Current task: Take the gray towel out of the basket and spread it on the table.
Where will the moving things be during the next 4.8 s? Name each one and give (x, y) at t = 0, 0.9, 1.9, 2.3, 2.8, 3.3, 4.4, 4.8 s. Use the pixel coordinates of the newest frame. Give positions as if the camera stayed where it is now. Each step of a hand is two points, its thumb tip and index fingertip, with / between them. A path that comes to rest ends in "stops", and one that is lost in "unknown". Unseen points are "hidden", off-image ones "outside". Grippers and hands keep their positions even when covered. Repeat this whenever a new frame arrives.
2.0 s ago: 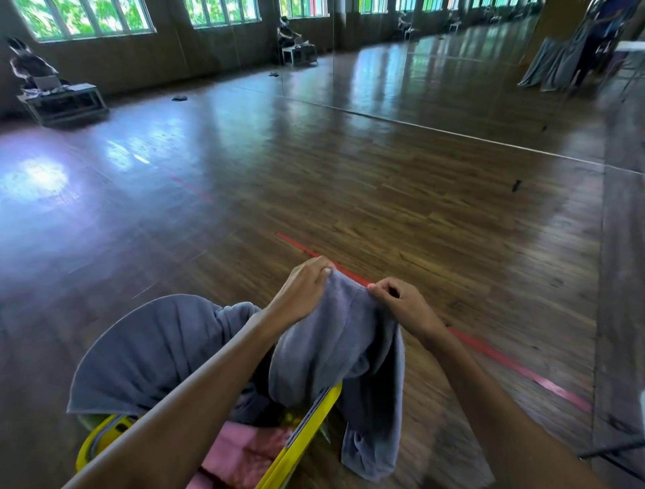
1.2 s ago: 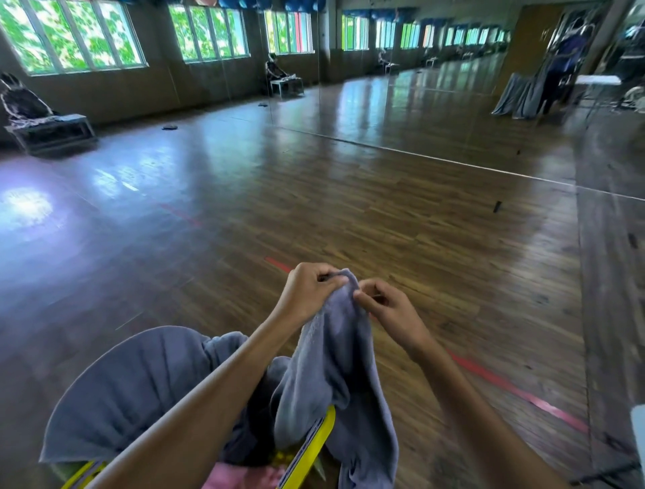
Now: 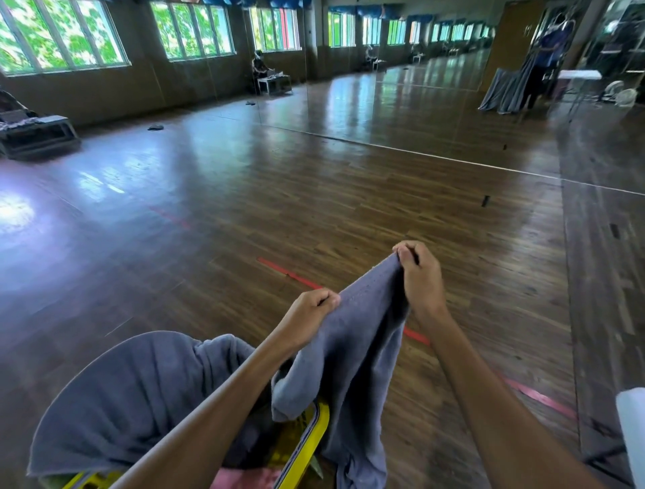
gray towel: (355, 358) (365, 376) (364, 371) (362, 384) (393, 375) (518, 332) outside outside
left hand: (338, 296)/(339, 310) (347, 278)/(356, 291) (344, 288)/(343, 305) (345, 285)/(356, 291) (392, 286)/(389, 300) (556, 195)/(568, 204) outside outside
right hand: (402, 248)/(390, 251) (346, 275)/(344, 292) (383, 256)/(380, 275) (346, 279)/(340, 294) (427, 265)/(427, 281) (637, 187)/outside outside outside

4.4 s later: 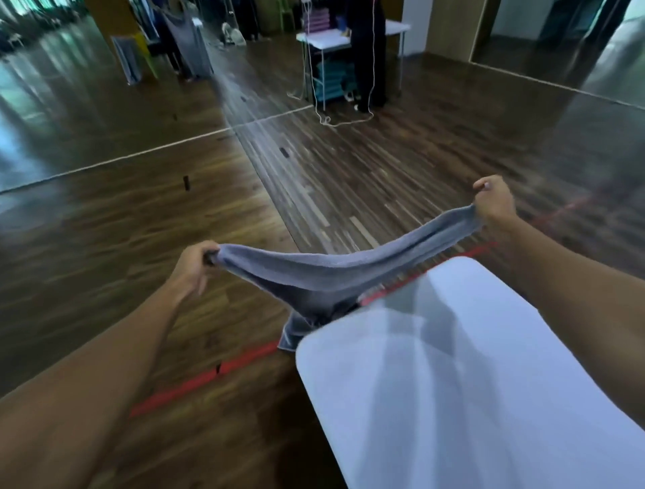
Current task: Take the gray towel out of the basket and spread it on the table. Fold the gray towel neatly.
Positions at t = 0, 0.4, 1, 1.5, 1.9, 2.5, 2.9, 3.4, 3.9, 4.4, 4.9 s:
gray towel: (335, 282) (430, 360) (439, 374) (428, 358) (464, 401) outside outside outside stops
left hand: (216, 251)/(222, 252) (354, 465)/(358, 468) (403, 458)/(388, 467) (417, 459)/(381, 420) outside outside unknown
right hand: (488, 198)/(476, 192) (631, 379)/(618, 386) (593, 422)/(634, 424) (518, 399)/(528, 370) outside/(635, 479) outside outside unknown

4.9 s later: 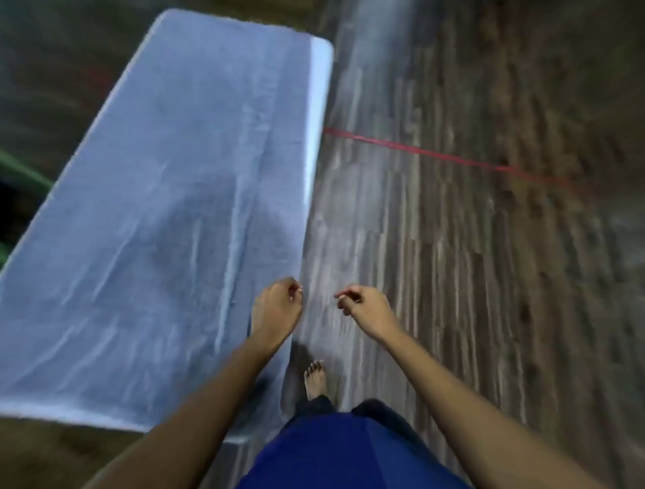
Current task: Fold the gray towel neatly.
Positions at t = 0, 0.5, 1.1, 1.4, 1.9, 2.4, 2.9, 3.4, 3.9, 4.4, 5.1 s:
gray towel: (176, 222) (176, 222) (190, 185) (194, 180) (204, 183) (199, 169) (215, 168) (200, 160) (206, 173) (195, 174) (194, 179)
left hand: (295, 293)/(298, 296) (271, 368)/(271, 366) (290, 372)/(261, 358) (295, 360)/(264, 352) (288, 343)/(276, 332) (290, 348)/(268, 332) (313, 284)/(282, 264) (325, 279)/(307, 270) (321, 202)/(312, 198) (310, 190)/(298, 185) (315, 141)/(318, 141)
right hand: (342, 300)/(334, 301) (292, 313)/(285, 315) (296, 297)/(276, 306) (286, 308)/(282, 309) (280, 306)/(278, 309) (308, 300)/(288, 307) (319, 253)/(308, 259) (314, 201)/(305, 207) (320, 184)/(313, 188) (310, 136)/(309, 140) (315, 102)/(313, 107)

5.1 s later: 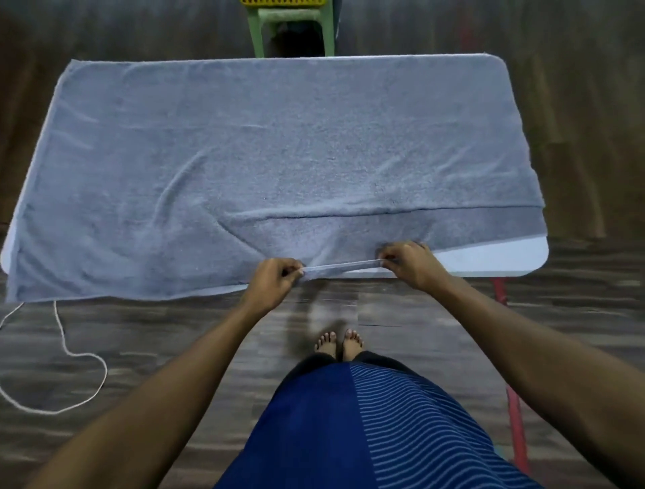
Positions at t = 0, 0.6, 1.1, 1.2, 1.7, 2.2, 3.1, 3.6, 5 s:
gray towel: (292, 161) (276, 170) (268, 165) (271, 166) (284, 175) (301, 174) (282, 180) stops
left hand: (300, 271)/(304, 274) (385, 277)/(385, 283) (447, 286)/(442, 267) (476, 286)/(471, 280) (482, 283)/(480, 286) (477, 305)/(481, 310) (321, 286)/(326, 284) (80, 364)/(91, 356) outside
right hand: (382, 262)/(380, 261) (406, 283)/(414, 287) (486, 267)/(482, 271) (492, 267)/(485, 270) (540, 277)/(536, 280) (549, 315)/(544, 314) (391, 267)/(383, 269) (144, 305)/(139, 314) outside

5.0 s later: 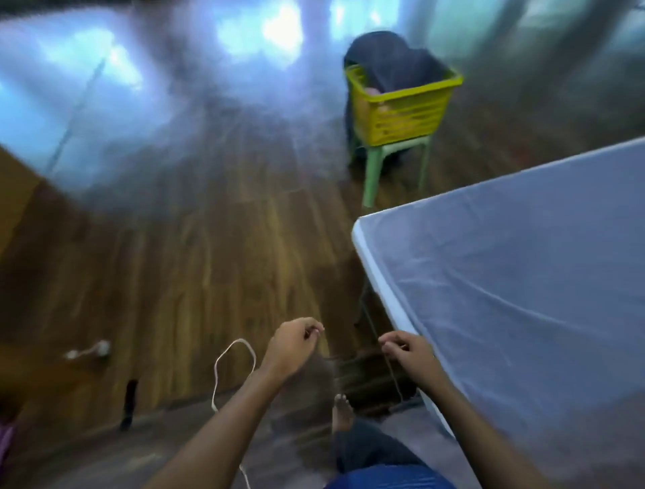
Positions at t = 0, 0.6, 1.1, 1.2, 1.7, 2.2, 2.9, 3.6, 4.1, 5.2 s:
gray towel: (544, 282) (544, 282) (566, 283) (565, 282) (564, 277) (563, 281) (579, 299) (579, 299) (579, 299) (575, 308)
left hand: (315, 332)/(324, 333) (390, 255)/(397, 259) (361, 244)/(377, 240) (357, 242)/(371, 238) (363, 232)/(363, 232) (355, 233)/(363, 232) (389, 175)/(392, 180) (460, 100)/(461, 106) (572, 96)/(572, 104) outside
right hand: (385, 349)/(379, 347) (464, 391)/(470, 384) (443, 410)/(455, 391) (439, 412)/(455, 390) (427, 396)/(440, 383) (443, 402)/(448, 393) (435, 219)/(433, 221) (470, 134)/(470, 136) (564, 137)/(564, 137) (586, 153)/(591, 158)

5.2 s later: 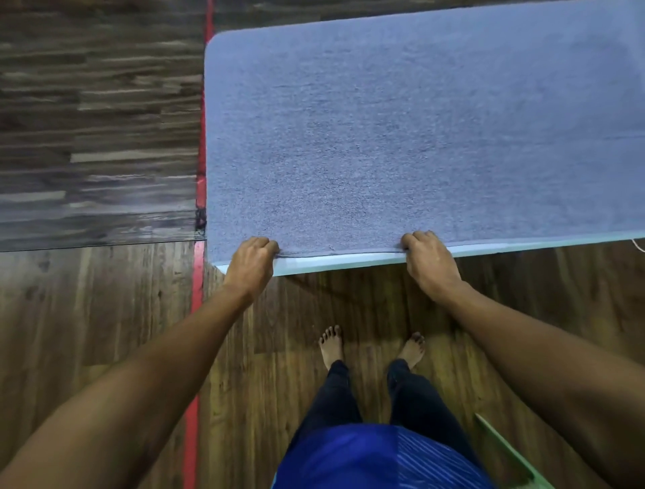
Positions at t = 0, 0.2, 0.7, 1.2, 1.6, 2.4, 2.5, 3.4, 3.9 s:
gray towel: (428, 136) (429, 140) (504, 128) (504, 128) (504, 128) (504, 128) (504, 128) (488, 136) (474, 131)
left hand: (264, 258)/(270, 254) (262, 276)/(269, 269) (296, 278)/(299, 273) (595, 222)/(593, 221) outside outside outside outside outside
right hand: (413, 250)/(404, 242) (410, 265)/(406, 257) (427, 275)/(423, 271) outside outside outside outside outside outside

